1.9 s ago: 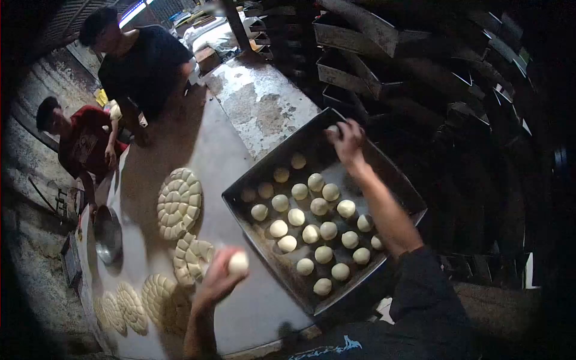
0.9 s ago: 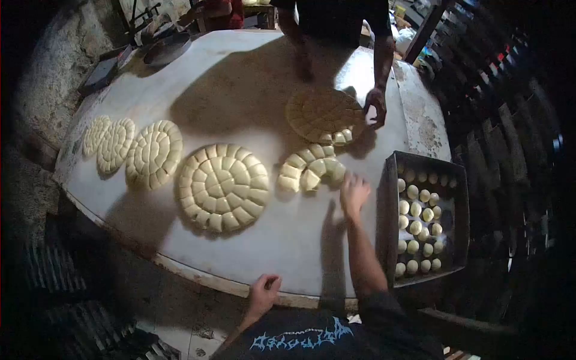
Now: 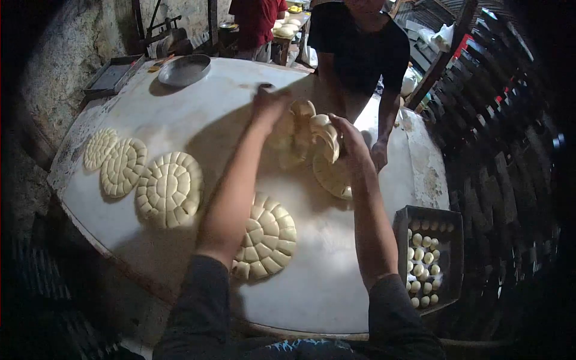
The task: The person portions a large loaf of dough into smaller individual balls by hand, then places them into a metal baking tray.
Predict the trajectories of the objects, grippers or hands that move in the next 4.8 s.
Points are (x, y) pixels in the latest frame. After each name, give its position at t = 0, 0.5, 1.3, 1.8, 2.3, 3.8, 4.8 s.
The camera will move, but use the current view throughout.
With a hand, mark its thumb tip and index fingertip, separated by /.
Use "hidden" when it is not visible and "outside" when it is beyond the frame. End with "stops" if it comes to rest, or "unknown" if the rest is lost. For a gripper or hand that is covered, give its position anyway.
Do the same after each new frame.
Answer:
curved strip of cut dough: (301, 130) (287, 176) hidden hidden hidden hidden hidden
small dough ball: hidden (339, 267) (357, 319) hidden hidden (450, 244) (450, 244)
small dough ball: hidden hidden (257, 300) hidden hidden (430, 260) (444, 242)
left hand: (291, 93)/(278, 88) (276, 170)/(271, 171) (268, 300)/(267, 297) (302, 297)/(296, 297) (335, 308)/(335, 303) (445, 265)/(449, 253) (299, 316)/(297, 305)
right hand: (334, 116)/(324, 123) (347, 260)/(347, 259) (366, 319)/(360, 320) (357, 298)/(357, 296) (351, 295)/(352, 292) (491, 249)/(493, 248) (357, 172)/(364, 176)

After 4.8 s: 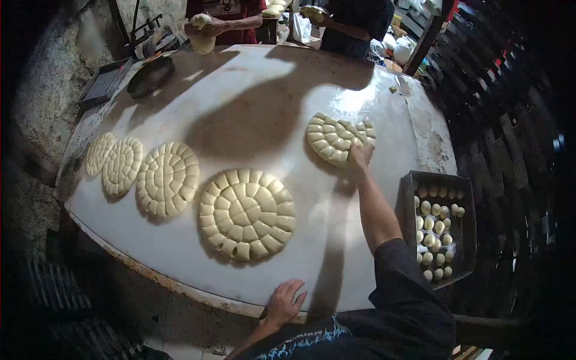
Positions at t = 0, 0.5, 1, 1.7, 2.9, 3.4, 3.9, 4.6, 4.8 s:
small dough ball: (356, 146) (381, 287) hidden hidden (463, 228) stops
small dough ball: hidden hidden hidden (317, 250) (455, 229) stops
left hand: (304, 296)/(301, 284) (322, 312)/(319, 305) (310, 286)/(305, 286) (335, 276)/(337, 272) (465, 237)/(468, 224) (340, 270)/(337, 260) (310, 279)/(308, 271) (334, 286)/(331, 285) (315, 273)/(310, 274)
right hand: (354, 140)/(363, 144) (377, 281)/(377, 285) (362, 282)/(364, 278) (371, 271)/(371, 268) (503, 237)/(504, 236) (365, 243)/(368, 236) (332, 181)/(337, 184) (345, 293)/(346, 289) (360, 272)/(360, 269)

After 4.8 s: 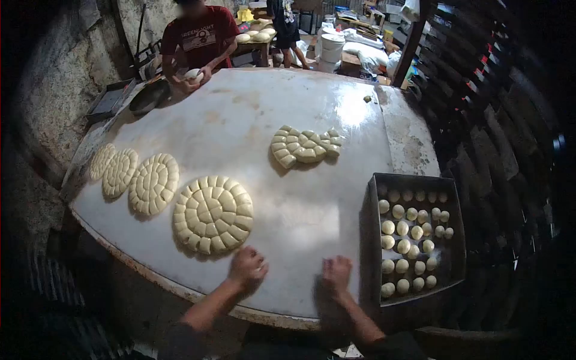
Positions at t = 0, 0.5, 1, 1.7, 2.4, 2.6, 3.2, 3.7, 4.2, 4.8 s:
small dough ball: hidden hidden hidden (381, 265) (439, 248) stops
small dough ball: hidden hidden hidden hidden hidden hidden (300, 191) (340, 289) hidden hidden
left hand: (267, 271)/(263, 272) (282, 280)/(282, 277) (275, 278)/(278, 274) (393, 275)/(393, 262) (291, 275)/(288, 271) (230, 293)/(229, 290) (225, 280)/(226, 274) (263, 300)/(259, 296) (261, 285)/(262, 281) (280, 288)/(282, 282)
right hand: (318, 276)/(319, 273) (303, 291)/(306, 287) (317, 303)/(322, 296) (464, 259)/(466, 261) (327, 273)/(331, 267) (319, 194)/(325, 197) (285, 186)/(291, 186) (330, 290)/(337, 288) (323, 295)/(326, 292) (311, 292)/(310, 290)

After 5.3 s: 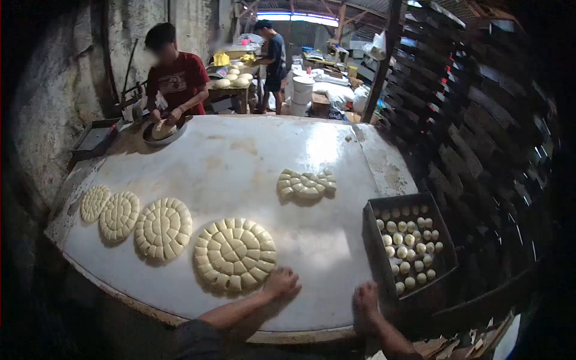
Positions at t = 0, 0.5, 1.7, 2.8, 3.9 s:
left hand: (300, 291)/(298, 285) (323, 272)/(319, 268) (407, 248)/(406, 241) (295, 306)/(294, 306) (293, 305)/(288, 299)
right hand: (353, 289)/(354, 289) (349, 300)/(351, 293) (409, 295)/(411, 288) (329, 244)/(328, 244) (354, 285)/(358, 279)

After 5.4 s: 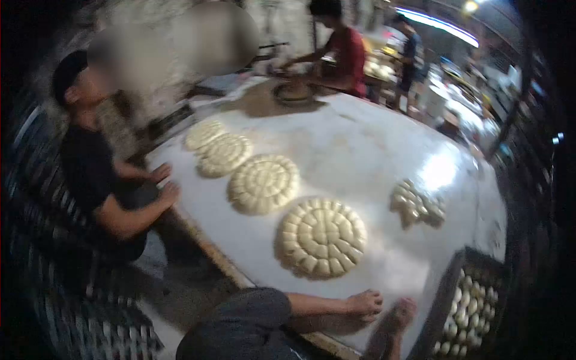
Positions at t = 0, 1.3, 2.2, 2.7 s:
metal baking tray: (468, 310) (468, 310) (468, 313) (443, 327)
small dough ball: hidden (367, 307) (410, 326) (410, 326)
left hand: (369, 319)/(373, 312) (440, 341)/(443, 329) (378, 340)/(373, 333) (364, 332)/(365, 327)
right hand: (400, 303)/(400, 302) outside (447, 352)/(442, 356) outside

